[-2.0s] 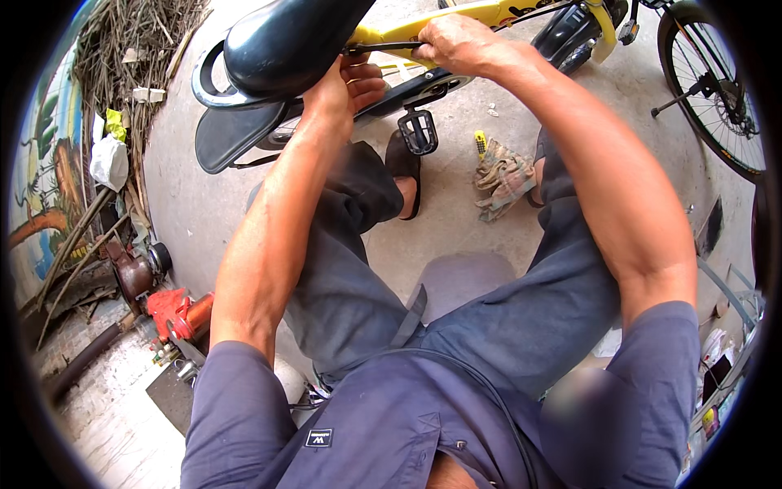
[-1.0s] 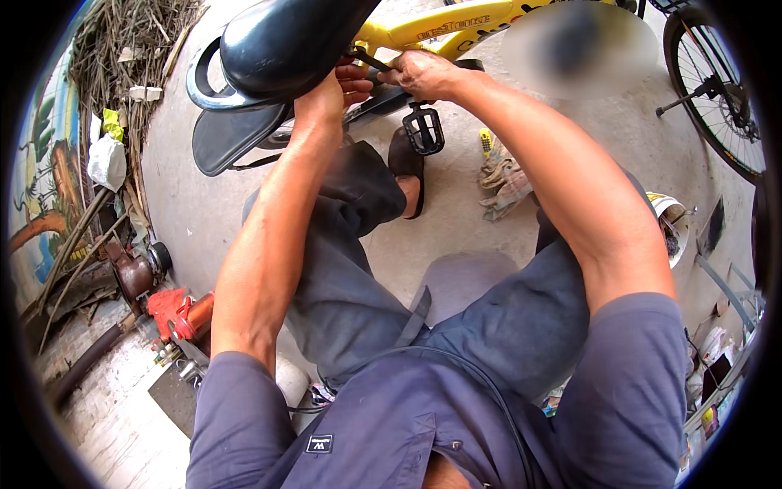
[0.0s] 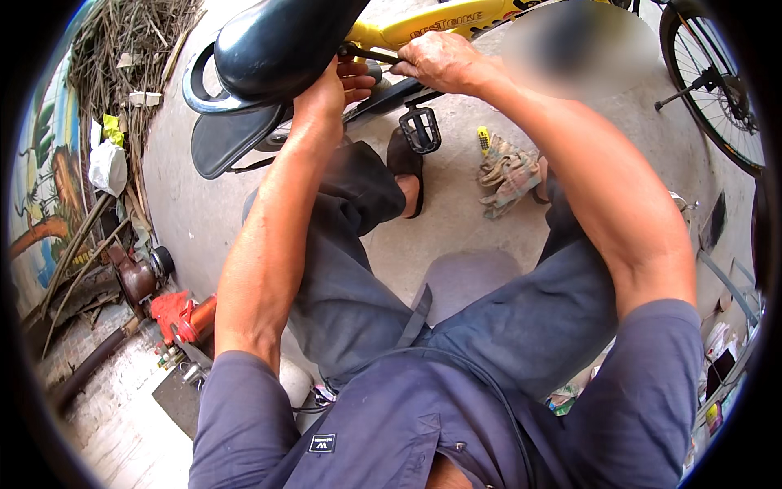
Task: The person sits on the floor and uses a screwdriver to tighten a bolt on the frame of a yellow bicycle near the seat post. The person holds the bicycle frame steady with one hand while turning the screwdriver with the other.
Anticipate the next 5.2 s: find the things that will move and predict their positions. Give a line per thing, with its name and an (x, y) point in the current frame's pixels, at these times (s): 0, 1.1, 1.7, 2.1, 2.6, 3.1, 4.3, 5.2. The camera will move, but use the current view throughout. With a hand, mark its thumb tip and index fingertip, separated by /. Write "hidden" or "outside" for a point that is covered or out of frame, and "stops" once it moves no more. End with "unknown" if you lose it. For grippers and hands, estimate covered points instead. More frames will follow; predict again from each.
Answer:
black metal wrench: (387, 59) (389, 54) (395, 32) (397, 41) (391, 54) (384, 58) (390, 51) (384, 34)
left hand: (331, 45)/(353, 56) (336, 42)/(350, 47) (333, 44)/(354, 47) (331, 42)/(354, 44) (357, 47)/(356, 47) stops
right hand: (397, 69)/(411, 64) (400, 63)/(412, 58) (423, 24)/(435, 22) (419, 42)/(429, 35) (406, 59)/(418, 52) (394, 71)/(401, 62) (406, 55)/(408, 47) (404, 32)/(410, 33)

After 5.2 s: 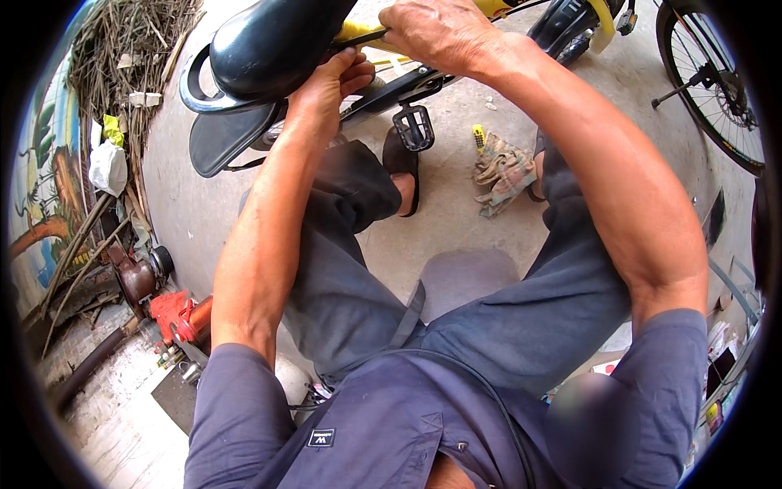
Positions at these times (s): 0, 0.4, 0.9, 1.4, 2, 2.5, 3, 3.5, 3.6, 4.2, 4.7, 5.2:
black metal wrench: (375, 34) (380, 33) (365, 43) (391, 44) (391, 48) (383, 51) (388, 48) (387, 49) (388, 50) (380, 51) (386, 44) (381, 49)
right hand: (395, 32)/(402, 32) (394, 36)/(410, 35) (391, 43)/(399, 38) (409, 43)/(420, 42) (413, 48)/(406, 45) (394, 54)/(395, 50) (405, 52)/(403, 47) (404, 52)/(402, 47) (401, 53)/(400, 47) (395, 55)/(400, 52) (406, 43)/(407, 38) (405, 50)/(406, 49)

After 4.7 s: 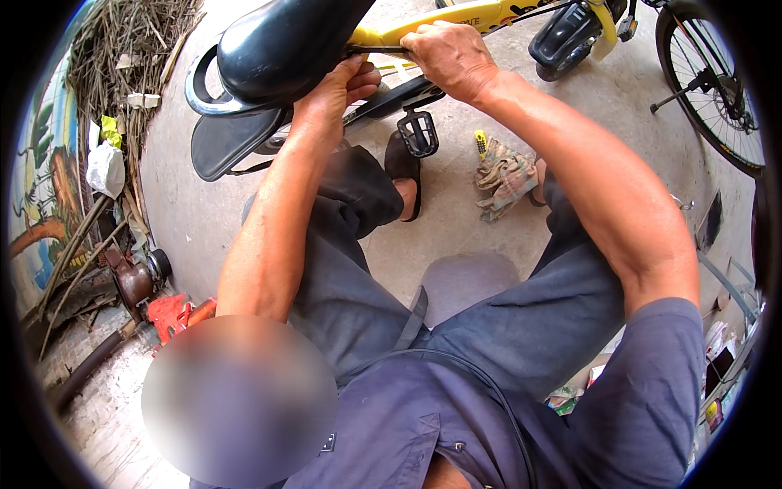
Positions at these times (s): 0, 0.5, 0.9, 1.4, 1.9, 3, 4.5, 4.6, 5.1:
black metal wrench: (392, 50) (388, 54) (383, 48) (389, 44) (400, 47) (388, 46) (404, 42) (408, 42) (400, 42)
left hand: (358, 56)/(359, 57) (357, 57)/(358, 59) (352, 56)/(357, 57) (348, 41)/(357, 49) (346, 40)/(358, 47) (350, 38)/(365, 44) (331, 50)/(353, 54) (330, 55)/(351, 56) (343, 61)/(359, 55)
right hand: (412, 50)/(413, 45) (411, 56)/(413, 56) (413, 50)/(408, 45) (409, 41)/(406, 38) (426, 51)/(427, 43) (394, 38)/(425, 45) (429, 44)/(439, 42) (432, 44)/(441, 46) (425, 44)/(435, 50)

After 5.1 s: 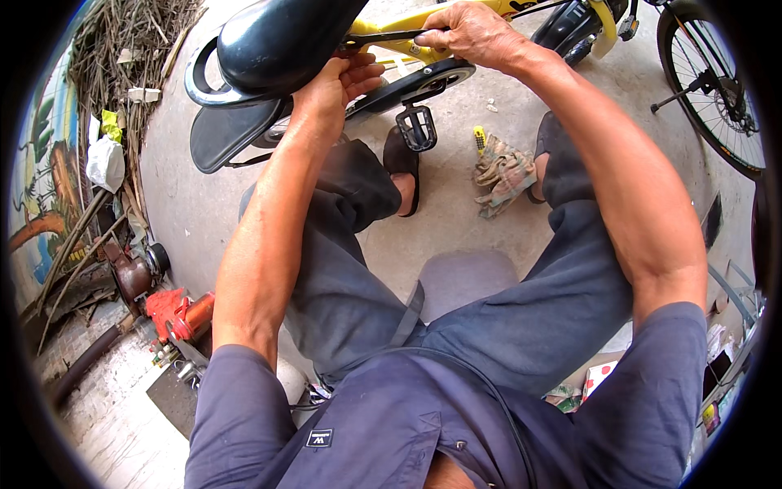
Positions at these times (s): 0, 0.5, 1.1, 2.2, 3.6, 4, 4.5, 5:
black metal wrench: (398, 35) (392, 39) (388, 49) (378, 49) (372, 32) (372, 32) (383, 25) (389, 30)
left hand: (342, 54)/(358, 49) (341, 56)/(357, 49) (344, 55)/(351, 48) (362, 31)/(363, 40) (347, 30)/(361, 38) stops
right hand: (424, 38)/(434, 44) (412, 45)/(424, 41) (402, 57)/(408, 49) (377, 52)/(419, 75) (385, 25)/(415, 23) (391, 28)/(414, 21) (402, 26)/(420, 23) (403, 30)/(420, 26)

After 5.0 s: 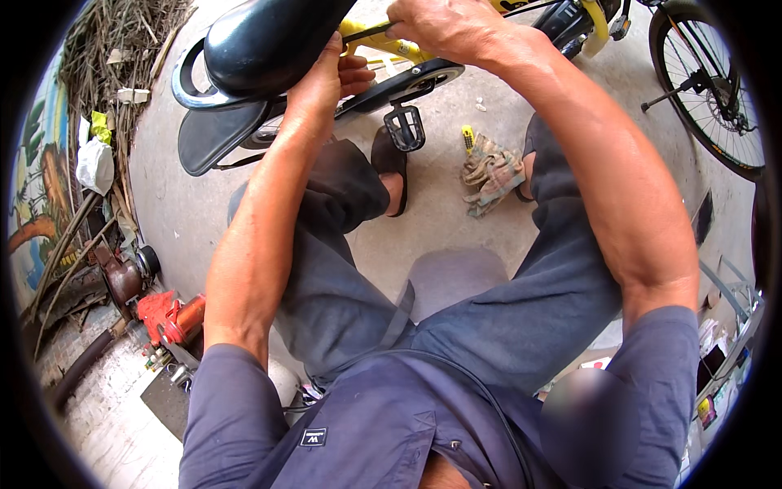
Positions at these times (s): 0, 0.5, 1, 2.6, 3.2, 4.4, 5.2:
black metal wrench: (378, 29) (386, 36) (384, 41) (383, 44) (384, 45) (360, 24) (366, 24)
left hand: (338, 34)/(350, 47) (354, 51)/(351, 49) (349, 57)/(349, 50) (350, 32)/(349, 40) (350, 34)/(348, 38) (331, 32)/(352, 41) (333, 31)/(354, 42)
right hand: (392, 29)/(409, 25) (407, 39)/(412, 39) (395, 49)/(397, 43) (379, 55)/(413, 53) (387, 58)/(413, 49) (381, 20)/(416, 6) (389, 25)/(415, 21)

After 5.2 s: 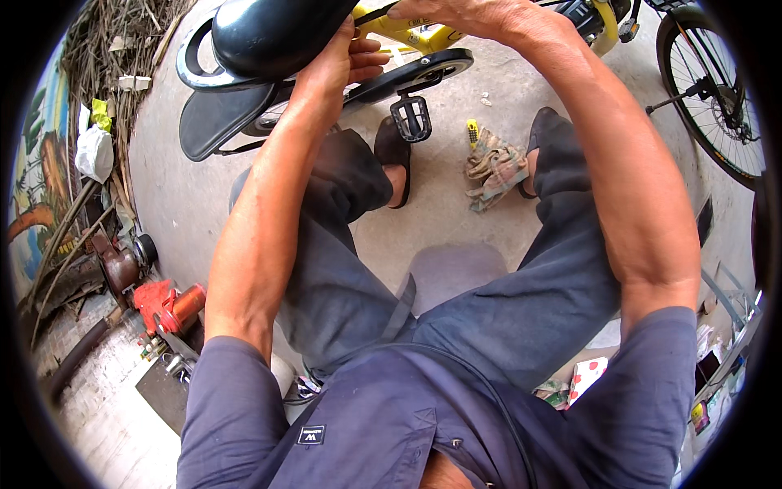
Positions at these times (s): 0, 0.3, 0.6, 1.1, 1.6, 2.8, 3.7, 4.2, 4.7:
black metal wrench: (382, 11) (388, 10) (389, 9) (406, 10) (403, 17) (400, 28) stops
left hand: (348, 18)/(367, 30) (350, 16)/(368, 29) (349, 17)/(366, 29) (366, 26)/(369, 30) (369, 40)/(362, 34) (362, 45)/(366, 36) (361, 37)/(365, 35) (362, 31)/(365, 37) (353, 16)/(358, 25)
right hand: (406, 13)/(431, 12) (410, 13)/(431, 8) (413, 13)/(434, 11) (435, 13)/(447, 16) (428, 22)/(432, 30) (432, 36)/(426, 33) (400, 43)/(417, 42) (406, 36)/(419, 29) (404, 38)/(425, 32)

